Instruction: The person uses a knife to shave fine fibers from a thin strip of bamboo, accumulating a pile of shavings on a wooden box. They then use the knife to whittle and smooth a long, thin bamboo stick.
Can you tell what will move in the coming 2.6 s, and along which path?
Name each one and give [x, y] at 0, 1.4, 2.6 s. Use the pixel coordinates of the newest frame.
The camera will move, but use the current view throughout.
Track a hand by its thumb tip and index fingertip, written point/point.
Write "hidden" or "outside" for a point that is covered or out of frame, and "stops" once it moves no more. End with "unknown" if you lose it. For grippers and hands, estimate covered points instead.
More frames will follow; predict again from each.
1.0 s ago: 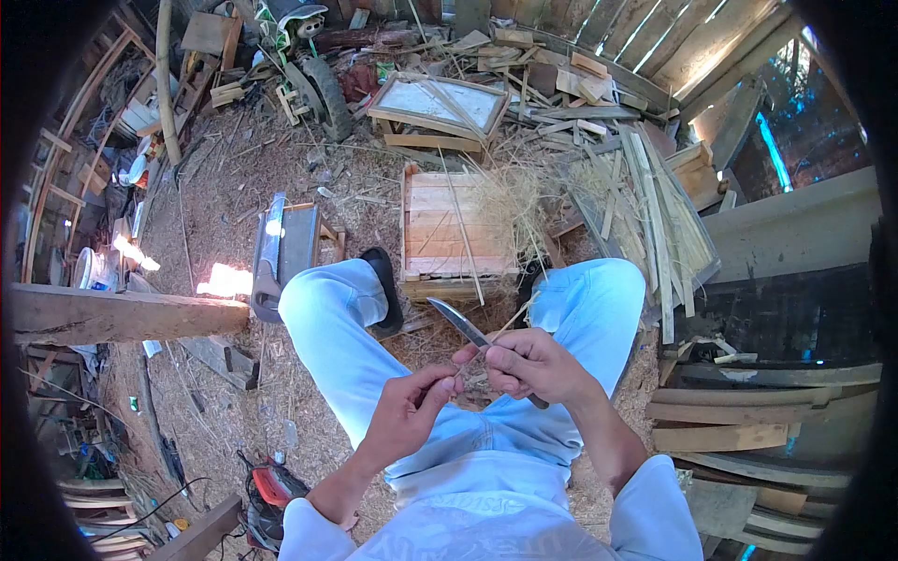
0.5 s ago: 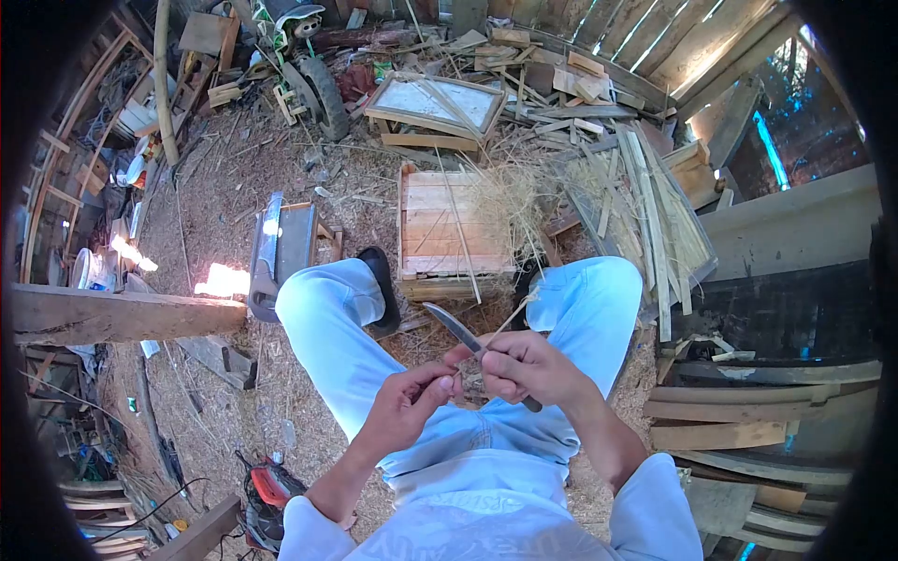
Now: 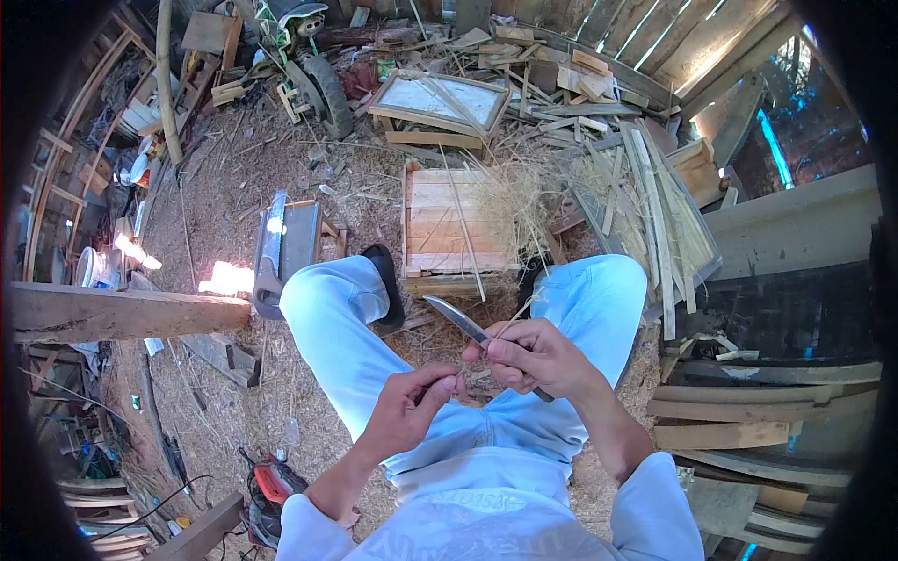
steel knife with dark handle: [487, 344] [512, 324] [487, 324]
thin bamboo strip: [495, 338] [497, 331] [480, 306]
left hand: [454, 383]/[462, 380] [456, 375]/[464, 387] [438, 355]/[445, 354]
right hand: [491, 343]/[469, 353] [510, 321]/[480, 316] [491, 321]/[469, 318]

